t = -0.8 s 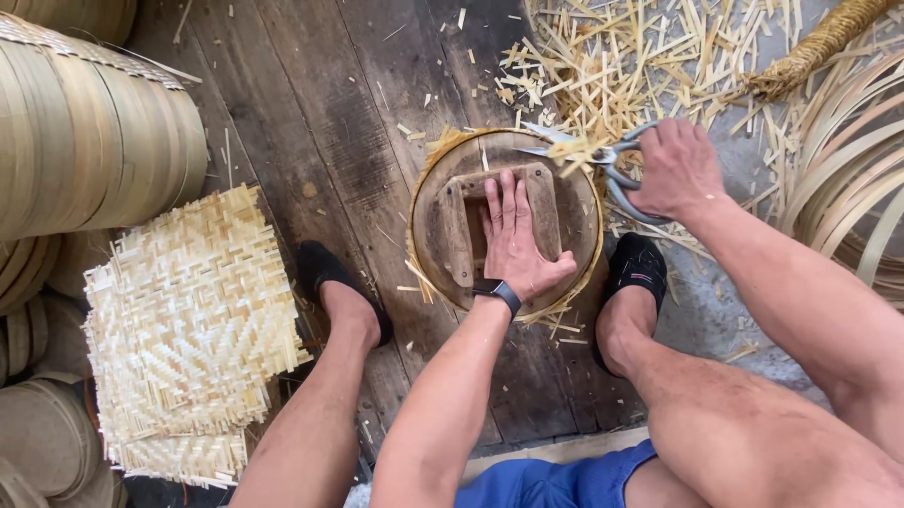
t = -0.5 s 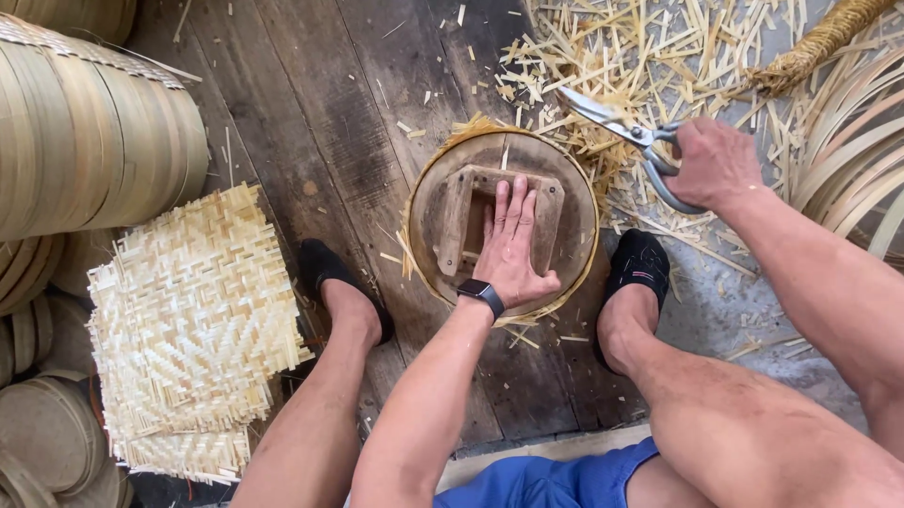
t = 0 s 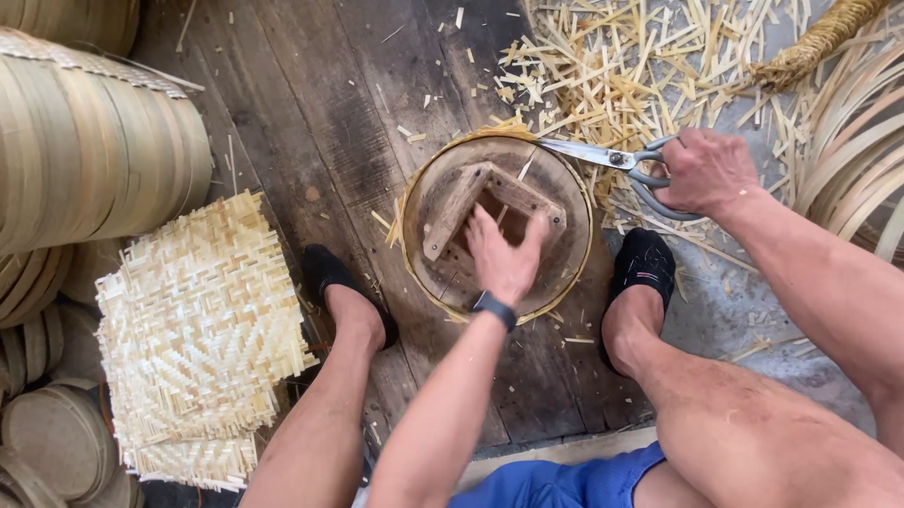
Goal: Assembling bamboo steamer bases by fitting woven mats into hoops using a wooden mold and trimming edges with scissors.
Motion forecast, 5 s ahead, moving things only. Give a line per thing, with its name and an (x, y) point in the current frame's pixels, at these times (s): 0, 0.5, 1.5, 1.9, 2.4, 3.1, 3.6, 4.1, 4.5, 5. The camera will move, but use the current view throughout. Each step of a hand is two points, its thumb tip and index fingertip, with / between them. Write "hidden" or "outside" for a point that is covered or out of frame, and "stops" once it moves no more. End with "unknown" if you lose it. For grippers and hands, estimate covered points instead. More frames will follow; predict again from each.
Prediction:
large metal scissors: (621, 159) (618, 155) (602, 156) (595, 155) (590, 145) (618, 153) (632, 134) (590, 147) (565, 140) (546, 151)
left hand: (556, 225)/(488, 192) (570, 223)/(492, 188) (567, 255)/(506, 194) (549, 281)/(516, 206) (530, 292)/(518, 220) (555, 235)/(483, 180) (544, 261)/(497, 184) (526, 279)/(514, 197) (513, 286)/(524, 208) (541, 232)/(472, 202)
right hand: (652, 175)/(673, 158) (647, 165)/(672, 163) (638, 173)/(658, 169) (625, 163)/(647, 150) (624, 155)/(650, 143) (640, 167)/(668, 154) (643, 163)/(683, 162) (627, 158)/(645, 151) (601, 158)/(628, 139) (575, 171)/(604, 139)

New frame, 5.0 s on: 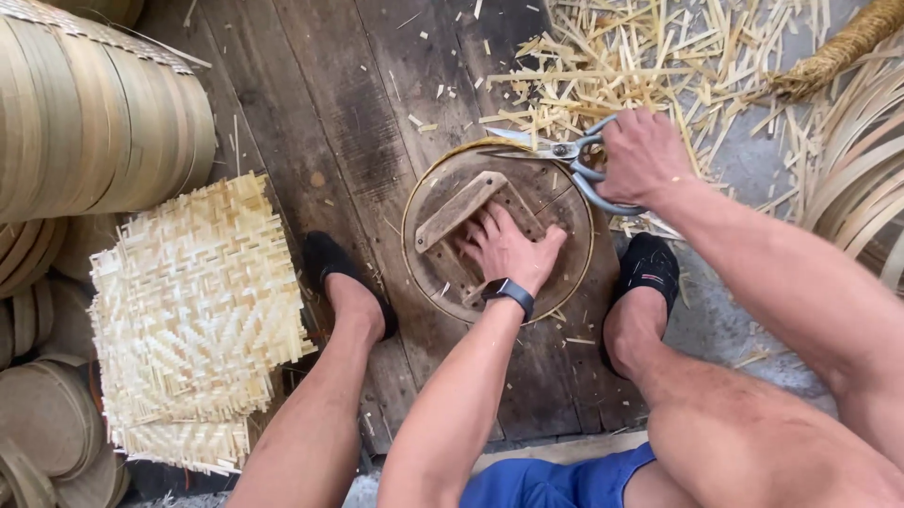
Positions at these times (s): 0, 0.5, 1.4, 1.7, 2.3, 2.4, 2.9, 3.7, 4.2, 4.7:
large metal scissors: (566, 151) (585, 152) (642, 135) (590, 153) (726, 203) (723, 171) (695, 113) (696, 123) stops
left hand: (557, 234)/(487, 200) (557, 255)/(502, 197) (532, 290)/(526, 214) (521, 303)/(536, 225) (521, 303)/(537, 227) (521, 303)/(536, 227) (550, 181)/(529, 192) (568, 152)/(555, 154) (452, 161)/(441, 172) (428, 192)/(423, 190)
right hand: (596, 172)/(628, 141) (600, 182)/(643, 137) (655, 163)/(695, 160) (610, 179)/(644, 151) (729, 229)/(747, 218) (716, 187)/(742, 175) (692, 172)/(732, 149) (598, 230)/(603, 233) (652, 193)/(639, 198) (596, 258)/(605, 243)

